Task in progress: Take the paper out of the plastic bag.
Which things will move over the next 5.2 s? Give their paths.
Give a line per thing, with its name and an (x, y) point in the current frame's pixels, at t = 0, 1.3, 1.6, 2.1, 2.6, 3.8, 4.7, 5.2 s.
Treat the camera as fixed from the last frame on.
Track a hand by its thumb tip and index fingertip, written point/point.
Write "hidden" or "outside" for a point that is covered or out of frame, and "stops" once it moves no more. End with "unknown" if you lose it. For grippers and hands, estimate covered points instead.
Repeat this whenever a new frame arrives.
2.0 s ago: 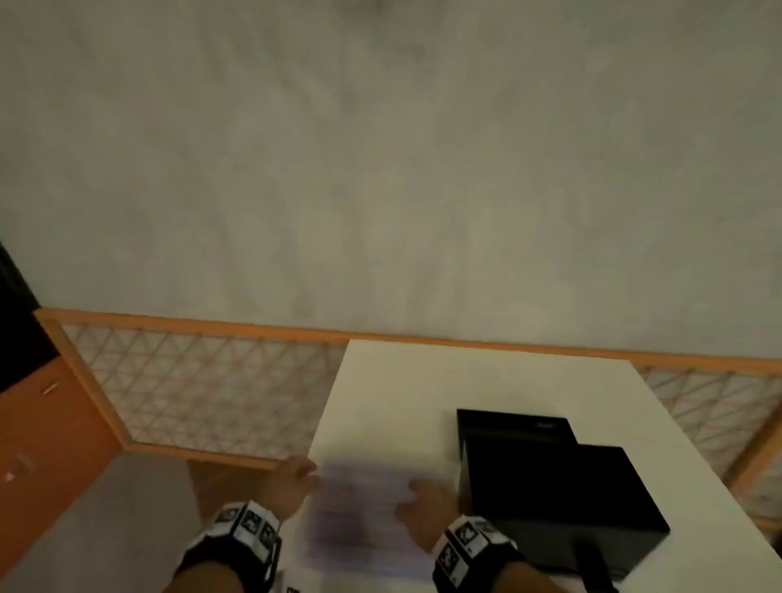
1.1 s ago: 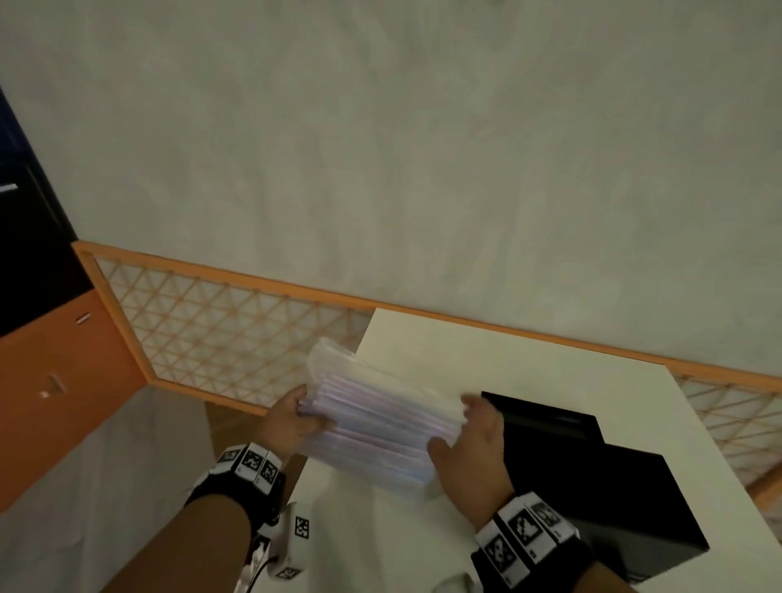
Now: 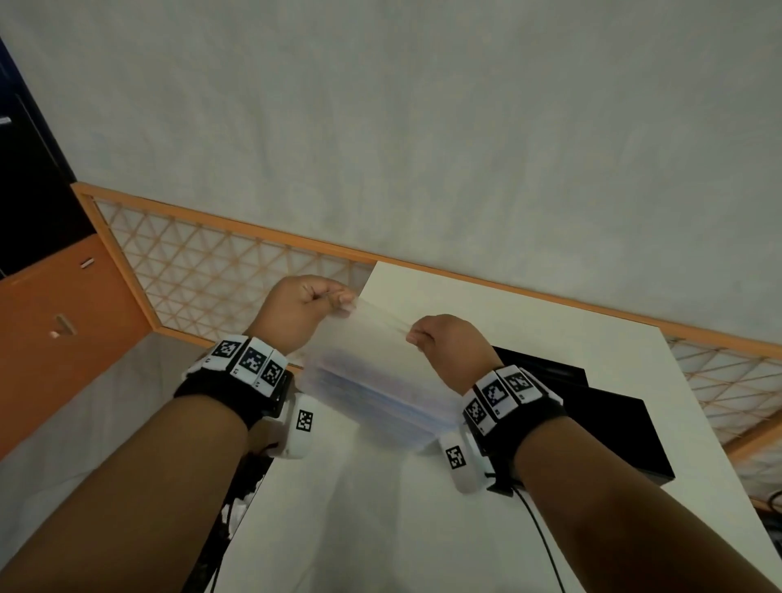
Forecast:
clear plastic bag: (373, 373) (366, 382) (394, 406) (396, 403) (390, 389) (528, 311) (603, 354) (597, 352)
bundle of pink and blue striped paper straws: (373, 399) (364, 411) (391, 412) (380, 411) (381, 405) (526, 299) (604, 347) (598, 346)
left hand: (350, 293)/(355, 298) (366, 296)/(361, 297) (358, 312)/(365, 320) (384, 339)/(377, 326) (337, 310)/(341, 324) (454, 319)/(446, 320) (556, 379)/(549, 348) (549, 370)/(543, 334)
right hand: (411, 331)/(414, 342) (398, 315)/(386, 327) (411, 341)/(401, 329) (431, 360)/(439, 372) (434, 378)/(434, 367) (605, 313)/(609, 324) (688, 348)/(670, 355) (668, 346)/(661, 345)

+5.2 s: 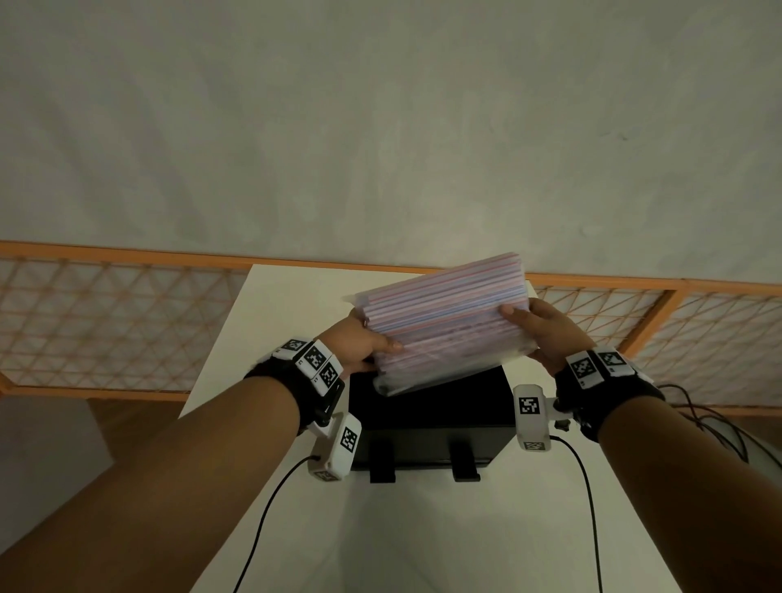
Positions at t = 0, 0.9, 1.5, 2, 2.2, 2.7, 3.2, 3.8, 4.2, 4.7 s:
bundle of pink and blue striped paper straws: (445, 318) (446, 320) (441, 321) (442, 329) (444, 332) (444, 335) (441, 342) (444, 347) (440, 348) (449, 347)
left hand: (403, 351)/(398, 315) (400, 354)/(402, 314) (397, 351)/(398, 311) (397, 343)/(391, 308) (400, 346)/(395, 310) (395, 344)/(390, 320) (398, 345)/(384, 323) (393, 344)/(385, 321) (385, 324)/(384, 316) (396, 360)/(393, 324)
right hand: (499, 306)/(498, 305) (491, 308)/(497, 309) (489, 304)/(493, 306) (484, 308)/(499, 317) (493, 313)/(520, 324) (490, 317)/(496, 315) (480, 326)/(494, 311) (475, 312)/(487, 294) (469, 307)/(491, 288) (488, 284)/(499, 279)

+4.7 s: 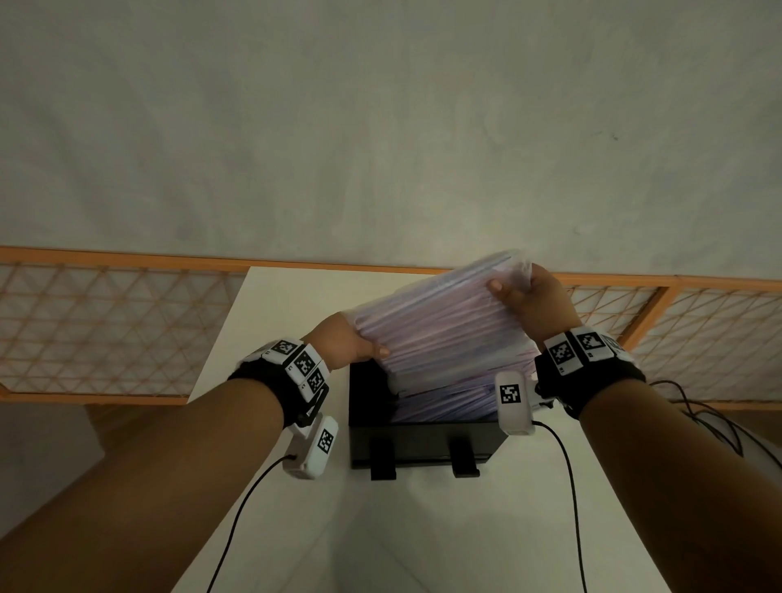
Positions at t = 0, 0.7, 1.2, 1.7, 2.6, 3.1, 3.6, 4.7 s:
bundle of pink and blue striped paper straws: (447, 344) (442, 351) (443, 353) (439, 354) (438, 371) (444, 372) (440, 375) (436, 384)
left hand: (396, 357)/(392, 323) (381, 347)/(378, 320) (391, 336)/(377, 318) (381, 312)/(385, 325) (376, 345)/(381, 335) (387, 339)/(382, 330) (381, 327)/(380, 326) (375, 365)/(376, 358)
right hand: (485, 281)/(495, 277) (471, 311)/(482, 307) (483, 272)/(483, 280) (486, 274)/(504, 292) (487, 296)/(497, 290) (488, 302)/(489, 319) (472, 301)/(482, 316) (472, 339)/(481, 340)

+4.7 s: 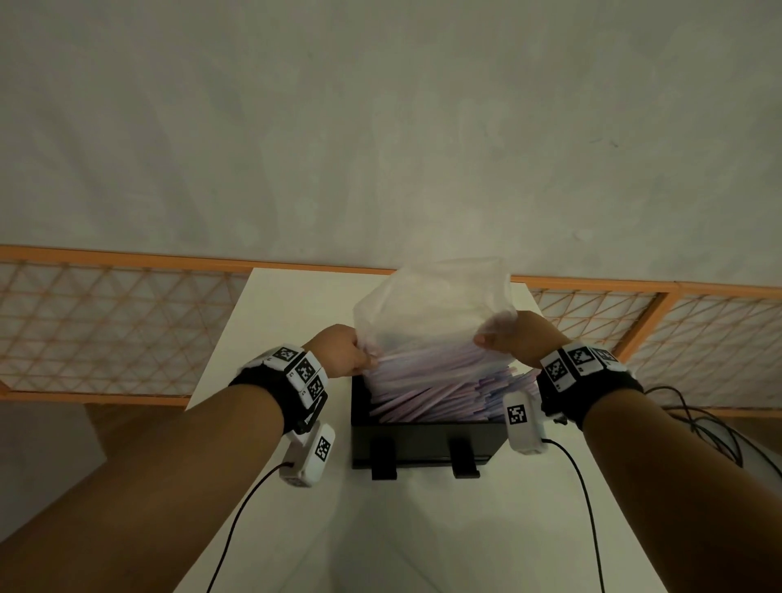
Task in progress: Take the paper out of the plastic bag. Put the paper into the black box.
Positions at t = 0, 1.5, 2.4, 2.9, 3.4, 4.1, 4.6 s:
clear plastic bag: (434, 320) (438, 314) (432, 306) (354, 256) (279, 408) hidden hidden
bundle of pink and blue striped paper straws: (437, 384) (438, 391) (440, 387) (440, 387) (440, 387) (455, 382) (459, 369)
left hand: (377, 365)/(378, 358) (369, 359)/(375, 351) (376, 332)/(373, 334) (299, 303)/(304, 306) (266, 436)/(253, 444) (439, 411)/(428, 362) (453, 374)/(445, 352)
right hand: (474, 340)/(482, 341) (478, 324)/(507, 341) (474, 307)/(492, 322) (473, 280)/(488, 253) (499, 333)/(503, 305) (464, 401)/(452, 346) (455, 419)/(458, 418)

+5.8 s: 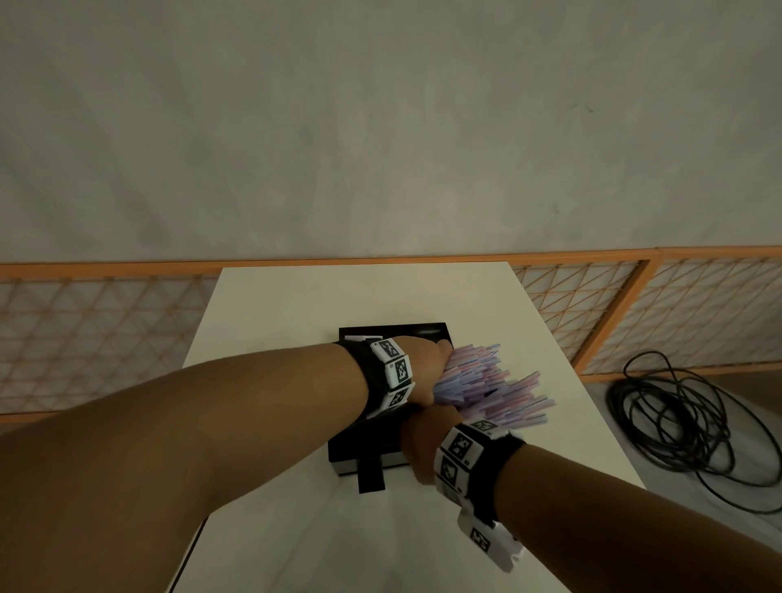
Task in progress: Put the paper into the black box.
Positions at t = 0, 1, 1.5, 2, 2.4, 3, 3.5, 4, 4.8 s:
bundle of pink and blue striped paper straws: (458, 390) (439, 387) (434, 385) (427, 396) (430, 398) (432, 398) (424, 401) (419, 400) (418, 402)
left hand: (429, 395)/(435, 357) (425, 387)/(425, 356) (421, 376)/(422, 358) (417, 423)/(424, 362) (435, 433)/(430, 362) (425, 417)/(430, 370) (416, 402)/(427, 363) (407, 425)/(418, 371) (415, 423)/(422, 374)
right hand: (423, 467)/(417, 445) (424, 474)/(407, 417) (391, 428)/(399, 413) (474, 429)/(445, 399) (480, 397)/(474, 379) (489, 405)/(480, 387) (455, 416)/(455, 377) (475, 424)/(483, 362) (457, 477)/(463, 378)

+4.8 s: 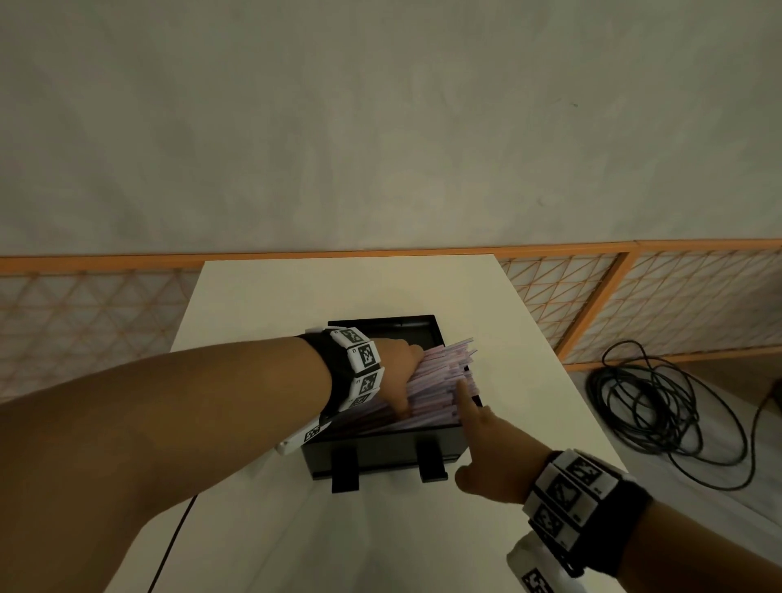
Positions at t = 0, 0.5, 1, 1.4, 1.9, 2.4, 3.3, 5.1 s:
bundle of pink and blue striped paper straws: (413, 394) (412, 389) (414, 382) (419, 379) (414, 385) (411, 386) (417, 380) (420, 374)
left hand: (409, 414)/(415, 366) (406, 410)/(413, 363) (404, 398)/(418, 361) (402, 400)/(410, 362) (396, 395)/(409, 365) (400, 395)/(410, 362) (401, 390)/(410, 363) (410, 381)/(414, 354)
right hand: (453, 466)/(457, 369) (422, 440)/(400, 418) (401, 474)/(407, 450) (392, 470)/(391, 425) (382, 452)/(392, 436) (370, 438)/(385, 407) (368, 429)/(378, 425) unknown

